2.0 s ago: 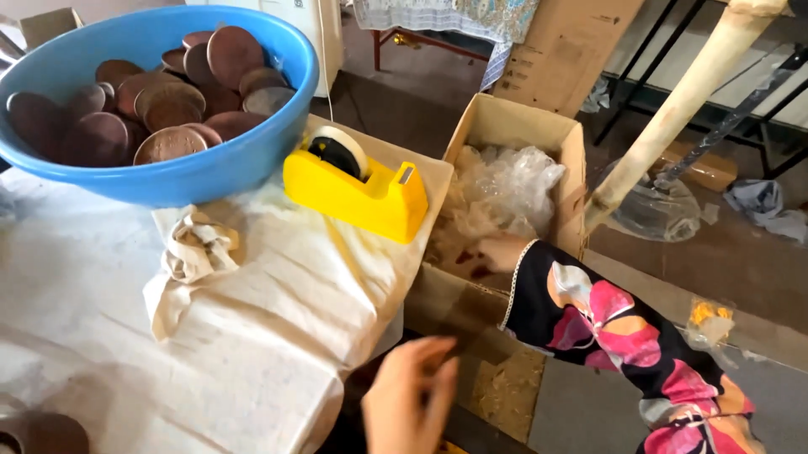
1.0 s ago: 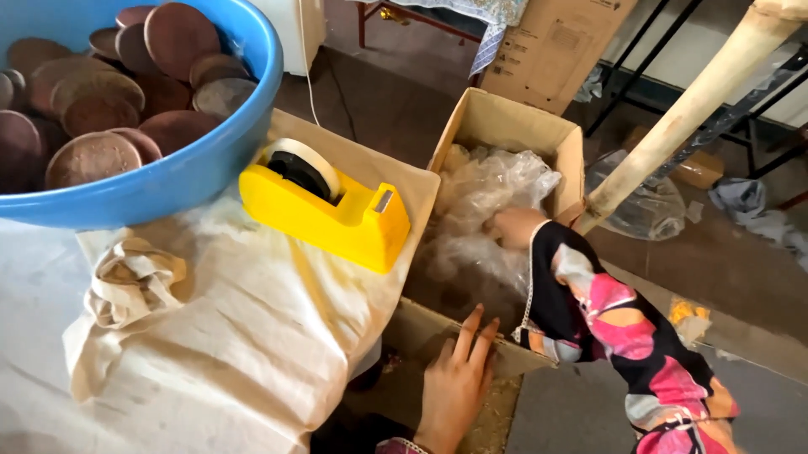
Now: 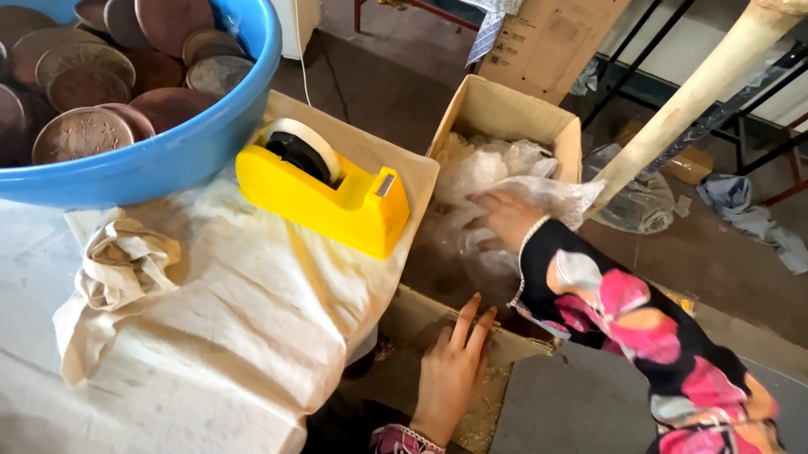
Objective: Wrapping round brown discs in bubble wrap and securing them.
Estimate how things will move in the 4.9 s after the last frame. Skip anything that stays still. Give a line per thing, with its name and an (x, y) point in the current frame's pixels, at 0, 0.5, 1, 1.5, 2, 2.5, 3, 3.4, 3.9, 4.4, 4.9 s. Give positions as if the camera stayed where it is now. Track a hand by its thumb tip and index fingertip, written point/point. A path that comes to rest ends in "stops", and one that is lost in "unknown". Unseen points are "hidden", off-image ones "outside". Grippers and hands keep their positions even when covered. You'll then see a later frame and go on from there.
crumpled bubble wrap wad: hidden hidden hidden hidden (461, 239) (427, 252) (403, 273) (359, 303) (449, 299) hidden hidden
left hand: (484, 345)/(489, 309) (485, 344)/(490, 308) (485, 346)/(491, 307) (507, 353)/(490, 304) (466, 276)/(446, 252) (410, 271)/(408, 250) (375, 285)/(383, 271) (359, 327)/(338, 280) (457, 327)/(433, 287) (444, 316)/(438, 292) (427, 318)/(429, 299)
right hand: (488, 250)/(464, 227) (485, 236)/(481, 224) (478, 261)/(471, 259) (509, 232)/(499, 217) (490, 254)/(479, 214) (503, 256)/(485, 238) (489, 265)/(476, 250) (501, 255)/(471, 229) (477, 283)/(454, 259) (505, 267)/(502, 257) (481, 259)/(474, 247)

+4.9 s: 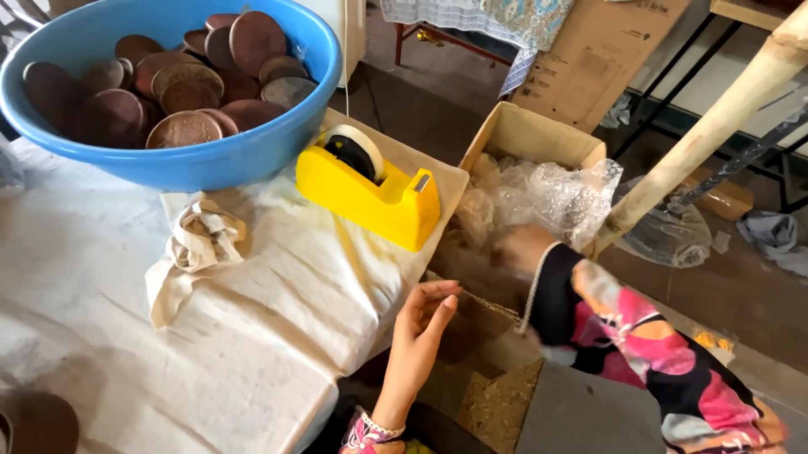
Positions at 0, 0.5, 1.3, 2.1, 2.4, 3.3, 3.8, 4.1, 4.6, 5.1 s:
small bubble wrap strip: hidden (474, 284) (482, 267) hidden hidden hidden hidden hidden hidden hidden
white bubble wrap sheet: hidden hidden (536, 169) (386, 255) (199, 365) outside outside outside outside outside
left hand: (450, 300)/(453, 285) (469, 293)/(446, 258) (478, 274)/(464, 253) (373, 278)/(362, 252) (177, 396)/(157, 352) outside outside outside outside outside
right hand: (502, 262)/(496, 251) (496, 264)/(486, 264) (580, 170)/(579, 161) (480, 268)/(473, 258) (408, 276)/(394, 264) outside outside outside outside/(13, 359) (20, 330)/(31, 320)

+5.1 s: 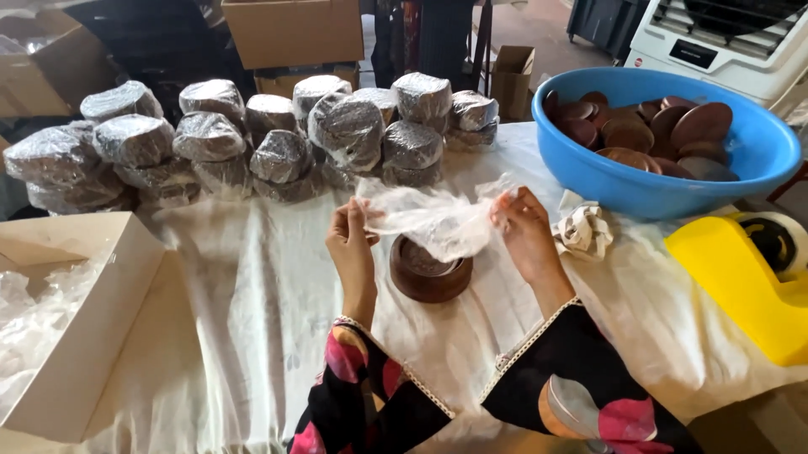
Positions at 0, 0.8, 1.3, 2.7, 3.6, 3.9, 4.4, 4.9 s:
white bubble wrap sheet: (437, 219) (464, 247) (464, 247) (452, 246) (397, 210) (433, 231) (445, 240) (469, 250)
small clear plastic scrap: hidden hidden hidden hidden (518, 194) (495, 197) (493, 187) (461, 206)
left hand: (351, 201)/(367, 205) (457, 228)/(453, 221) (449, 223)/(446, 224) (451, 221)/(442, 212) (353, 183)/(366, 184) (404, 196)/(412, 201) (435, 218)/(439, 213) (467, 221)/(446, 190)
right hand: (506, 203)/(511, 201) (500, 228)/(487, 205) (498, 226)/(502, 214) (472, 239)/(469, 224) (569, 192)/(557, 198) (536, 192)/(528, 195) (516, 203)/(515, 188) (481, 208)/(483, 193)

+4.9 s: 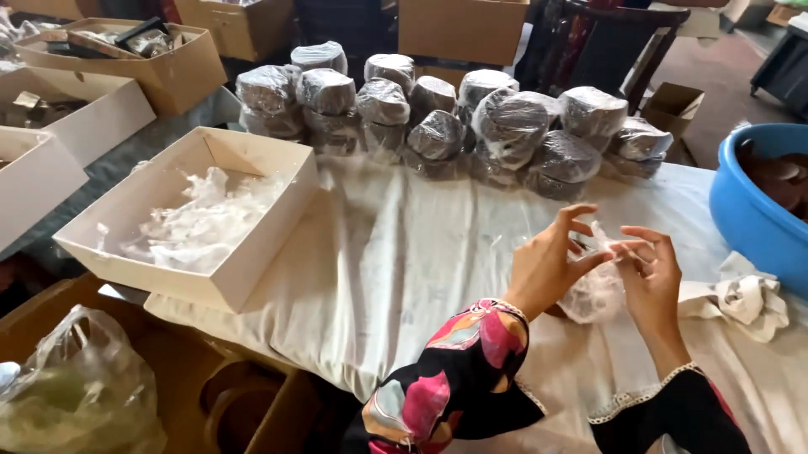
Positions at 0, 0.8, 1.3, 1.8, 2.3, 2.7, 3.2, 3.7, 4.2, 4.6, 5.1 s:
white bubble wrap sheet: (593, 284) (563, 283) (603, 286) (577, 256) (583, 263) (585, 263) (590, 273) (577, 275) (572, 259) (582, 266) (584, 253)
left hand: (608, 253)/(592, 217) (236, 166)/(233, 167) (616, 275)/(585, 260) (570, 213)/(575, 218) (570, 214)/(568, 222) (582, 216)/(574, 219) (604, 237)/(601, 222) (584, 238)/(577, 240) (538, 204)/(544, 204) (564, 216)/(572, 205) (561, 205)/(556, 197)
right hand: (617, 246)/(624, 232) (581, 256)/(585, 246) (636, 250)/(604, 246) (610, 260)/(603, 251) (632, 258)/(624, 253) (614, 254)/(607, 256) (616, 255)/(611, 262) (598, 267)/(603, 266) (615, 260)/(620, 263) (620, 252)/(622, 253) (636, 245)/(637, 246)

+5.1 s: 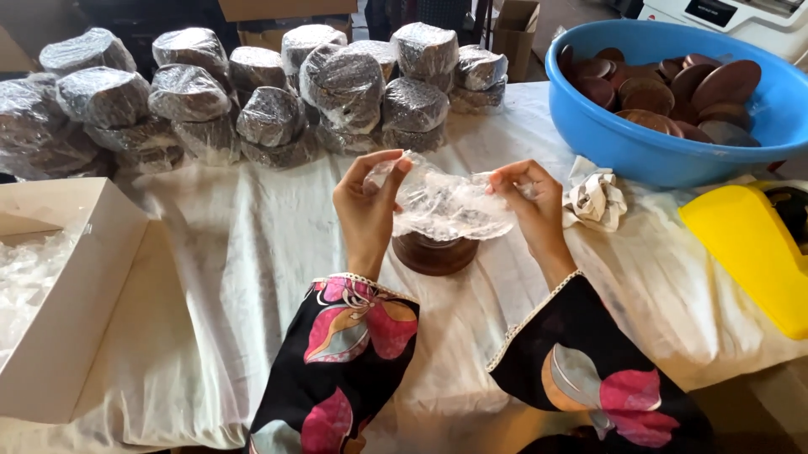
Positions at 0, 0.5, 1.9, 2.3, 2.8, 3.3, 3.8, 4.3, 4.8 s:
white bubble wrap sheet: (448, 203) (457, 211) (449, 215) (469, 225) (470, 227) (458, 229) (477, 219) (467, 222) (464, 224)
left hand: (407, 163)/(402, 155) (429, 177)/(411, 152) (412, 170)/(406, 169) (458, 197)/(456, 179) (457, 197)/(453, 197) (442, 185)/(443, 184) (459, 204)/(452, 176) (451, 197)/(443, 191) (456, 197)/(443, 196)
right hand: (495, 179)/(497, 179) (496, 174)/(500, 177) (470, 198)/(481, 184) (471, 202)/(485, 183) (462, 213)/(476, 186) (470, 210)/(471, 193) (504, 174)/(504, 172) (472, 210)/(477, 189) (474, 198)/(485, 190)

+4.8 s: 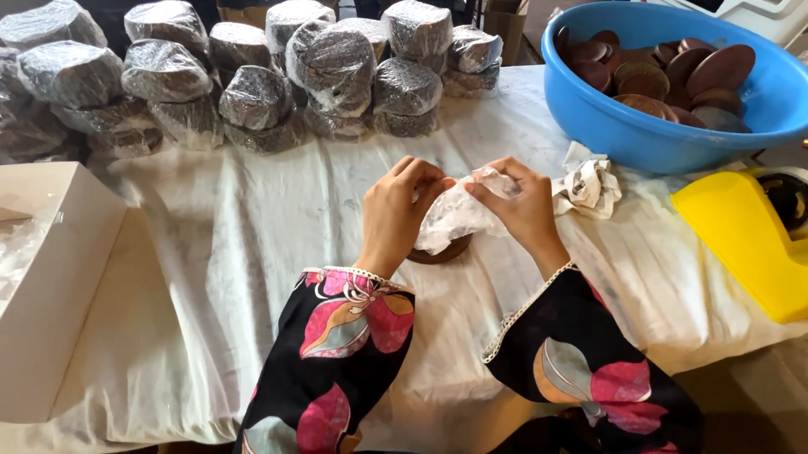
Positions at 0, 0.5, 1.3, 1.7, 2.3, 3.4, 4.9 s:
white bubble wrap sheet: (460, 211) (463, 216) (453, 226) (453, 216) (443, 209) (448, 219) (466, 193)
left hand: (452, 182)/(438, 181) (457, 185)/(437, 180) (449, 189)/(440, 192) (448, 193)/(439, 187) (413, 158)/(427, 160) (437, 170)/(441, 161) (413, 165)/(403, 169)
right hand: (469, 184)/(481, 176) (476, 181)/(481, 173) (463, 192)/(462, 184) (465, 190)/(468, 181) (473, 195)/(467, 178) (472, 186)/(464, 182) (495, 159)/(498, 171)

